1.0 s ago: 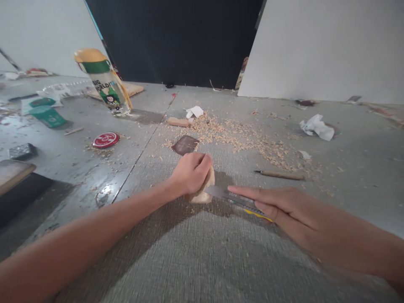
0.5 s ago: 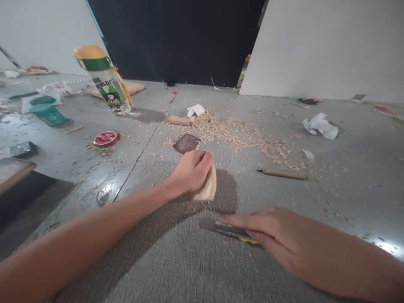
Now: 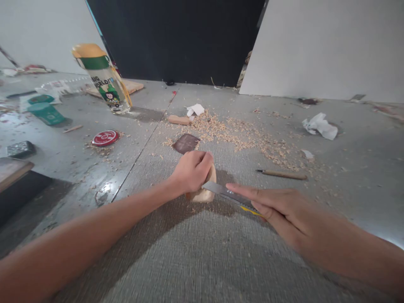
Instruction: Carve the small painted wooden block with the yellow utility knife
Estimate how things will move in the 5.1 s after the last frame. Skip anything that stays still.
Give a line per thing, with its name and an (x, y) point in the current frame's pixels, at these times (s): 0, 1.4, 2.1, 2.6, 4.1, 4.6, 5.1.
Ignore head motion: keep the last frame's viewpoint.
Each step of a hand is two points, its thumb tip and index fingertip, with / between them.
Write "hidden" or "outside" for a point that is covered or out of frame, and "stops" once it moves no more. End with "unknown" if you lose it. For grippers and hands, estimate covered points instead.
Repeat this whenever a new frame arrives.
small painted wooden block: (207, 185) (198, 185) stops
yellow utility knife: (243, 202) hidden (222, 198) (219, 201) (221, 204) (219, 199) (221, 206)
left hand: (211, 154)/(207, 172) (212, 157)/(207, 176) (214, 169)/(205, 176) (210, 167)/(203, 175) (211, 168)/(203, 176) (212, 167)/(205, 178) (214, 168)/(209, 179)

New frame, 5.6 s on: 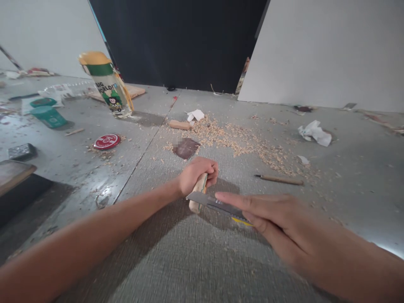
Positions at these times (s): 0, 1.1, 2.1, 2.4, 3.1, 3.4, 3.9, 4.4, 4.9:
small painted wooden block: (199, 190) (202, 190) (203, 191) (204, 197) (204, 192) (204, 193) (202, 196) (200, 188) (200, 188)
yellow utility knife: (231, 211) (230, 211) (234, 211) (251, 219) (231, 210) (231, 210) (238, 232) (230, 205) (226, 205)
right hand: (250, 219)/(216, 196) (247, 213)/(214, 191) (248, 211)/(214, 193) (268, 222)/(233, 210) (247, 210)/(214, 197) (245, 212)/(212, 197) (250, 231)/(213, 220) (246, 208)/(213, 190) (242, 210)/(210, 194)

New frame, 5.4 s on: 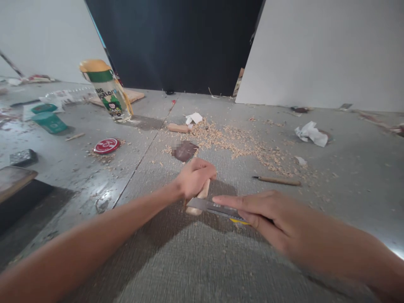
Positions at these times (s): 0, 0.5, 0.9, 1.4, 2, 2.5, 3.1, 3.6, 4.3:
small painted wooden block: (200, 194) (199, 192) (199, 194) (199, 191) (194, 192) (194, 186) (204, 209) (232, 252) outside
yellow utility knife: (229, 212) (229, 208) (231, 211) (226, 207) (235, 223) (282, 223) (281, 208) (284, 266) outside
left hand: (214, 173)/(206, 183) (211, 172)/(204, 180) (211, 173)/(202, 180) (210, 172)/(200, 178) (207, 170)/(199, 177) (202, 163)/(194, 170) (208, 171)/(199, 186) (270, 252)/(234, 194) outside/(256, 254)
right hand: (244, 215)/(212, 199) (244, 209)/(213, 193) (245, 216)/(214, 203) (239, 208)/(208, 192) (243, 223)/(214, 212) (273, 228)/(267, 228) (256, 214)/(263, 221) (252, 272)/(250, 259) outside/(249, 285)

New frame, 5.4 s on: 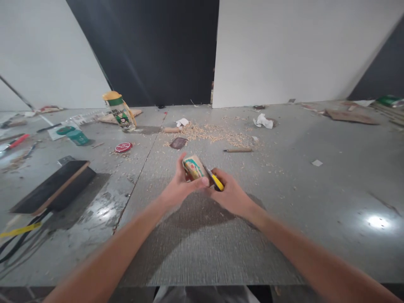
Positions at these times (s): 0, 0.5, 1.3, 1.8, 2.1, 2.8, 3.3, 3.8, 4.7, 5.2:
small painted wooden block: (195, 169) (192, 168) (187, 167) (187, 167) (182, 167) (187, 170) stops
yellow utility knife: (215, 180) (216, 173) (215, 177) (214, 176) (235, 158) (214, 178) (214, 176) (214, 177) (236, 157) (211, 180)
right hand: (203, 186)/(211, 185) (213, 174)/(213, 179) (211, 182)/(211, 175) (210, 181)/(213, 175) (229, 164)/(229, 160) (210, 182)/(211, 178) (214, 177)/(216, 172) (209, 180)/(212, 177) (231, 160)/(231, 161) (206, 185)/(212, 184)

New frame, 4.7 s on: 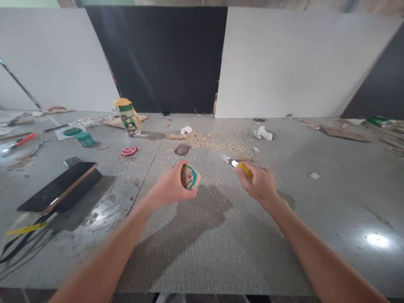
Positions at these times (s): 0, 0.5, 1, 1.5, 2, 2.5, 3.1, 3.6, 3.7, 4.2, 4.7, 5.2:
small painted wooden block: (190, 177) (193, 177) (190, 176) (192, 176) (191, 177) (191, 177) (191, 177) (194, 177) (197, 177) (195, 177) (191, 176) (199, 181)
yellow utility knife: (241, 167) (217, 187) (240, 167) (217, 186) (226, 179) (217, 188) (240, 168) (215, 188) (214, 190) (216, 186) (218, 183) (213, 192)
left hand: (196, 191)/(190, 165) (199, 193)/(198, 172) (197, 189)/(191, 168) stops
right hand: (236, 169)/(236, 170) (213, 191)/(218, 191) (234, 170)/(240, 176) (213, 190)/(220, 191) (223, 180)/(229, 182) (212, 192)/(218, 193) (235, 170)/(237, 175) (212, 193)/(213, 190) (211, 195)/(214, 191) (213, 191)/(219, 189) (216, 187)/(221, 190) (210, 196)/(213, 194)

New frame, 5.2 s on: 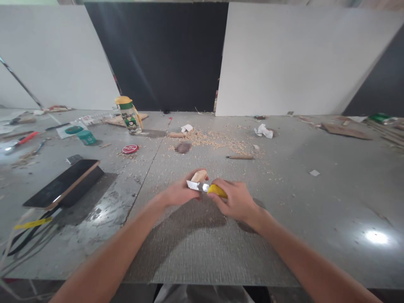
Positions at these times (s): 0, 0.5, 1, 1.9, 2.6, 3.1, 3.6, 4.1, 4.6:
small painted wooden block: (199, 178) (198, 185) (199, 184) (200, 181) (195, 184) (196, 178) (197, 182) (197, 187) (193, 176)
yellow utility knife: (213, 189) (231, 169) (214, 187) (215, 184) (233, 169) (215, 186) (214, 185) (217, 185) (231, 167)
right hand: (210, 193)/(213, 190) (226, 174)/(230, 177) (209, 192)/(214, 192) (213, 189)/(219, 188) (229, 172)/(232, 178) (210, 189)/(216, 194) (212, 190)/(216, 190) (213, 190)/(218, 188) (229, 170)/(231, 170)

